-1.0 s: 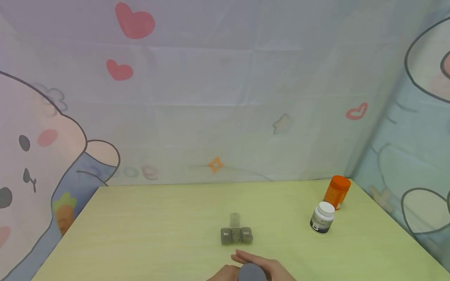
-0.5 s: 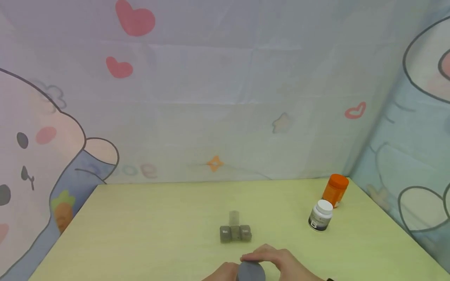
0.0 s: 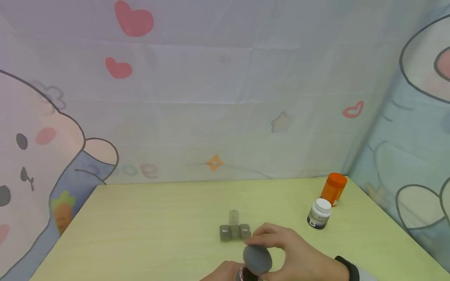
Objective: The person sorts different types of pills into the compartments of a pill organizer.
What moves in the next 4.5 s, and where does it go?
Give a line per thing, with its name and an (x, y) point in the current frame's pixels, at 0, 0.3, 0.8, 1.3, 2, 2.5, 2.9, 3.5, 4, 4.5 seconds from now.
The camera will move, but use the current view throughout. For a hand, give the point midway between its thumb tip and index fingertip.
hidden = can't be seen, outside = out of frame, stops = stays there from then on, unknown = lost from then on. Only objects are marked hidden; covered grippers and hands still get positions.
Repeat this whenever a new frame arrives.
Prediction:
gray pill bottle with white and orange label: (247, 276) (250, 277) (249, 275) (250, 275) (249, 275) (250, 273) (250, 273) (249, 272) (224, 232) (219, 210)
gray bottle cap with orange inside: (257, 259) (275, 239) (293, 235) (296, 249) (300, 258) (300, 261) (300, 261) hidden hidden hidden
right hand: (256, 249) (276, 232) (290, 228) (295, 240) (298, 250) (267, 217) (249, 213) (245, 226) stops

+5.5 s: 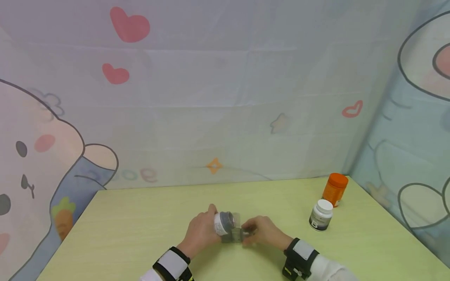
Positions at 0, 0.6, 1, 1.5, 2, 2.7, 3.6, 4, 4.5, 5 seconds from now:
gray pill bottle with white and orange label: (222, 223) (222, 225) (222, 226) (222, 225) (223, 225) (228, 229) stops

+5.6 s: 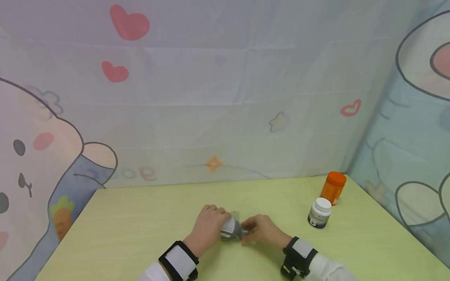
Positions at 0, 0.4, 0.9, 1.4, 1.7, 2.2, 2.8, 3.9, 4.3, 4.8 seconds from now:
gray pill bottle with white and orange label: (229, 228) (231, 229) (229, 228) (226, 224) (226, 226) (224, 223) (226, 210) (240, 265) (240, 269) (240, 269)
left hand: (230, 217) (231, 217) (230, 217) (228, 217) (227, 216) (225, 216) (232, 208) (249, 258) (249, 262) (250, 262)
right hand: (246, 227) (246, 227) (246, 227) (246, 227) (246, 227) (246, 226) (246, 227) (246, 227) (246, 227) (255, 210)

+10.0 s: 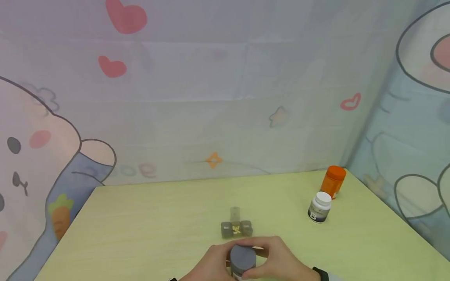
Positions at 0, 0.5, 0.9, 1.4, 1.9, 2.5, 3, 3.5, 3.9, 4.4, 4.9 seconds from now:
left hand: (254, 251) (255, 253) (254, 255) stops

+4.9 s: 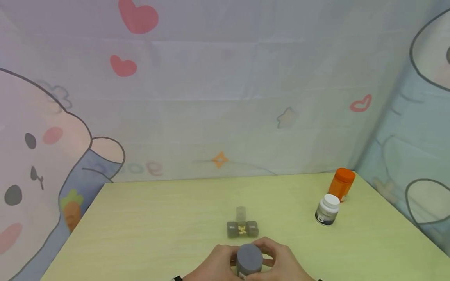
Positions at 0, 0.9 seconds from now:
left hand: (259, 259) (242, 216)

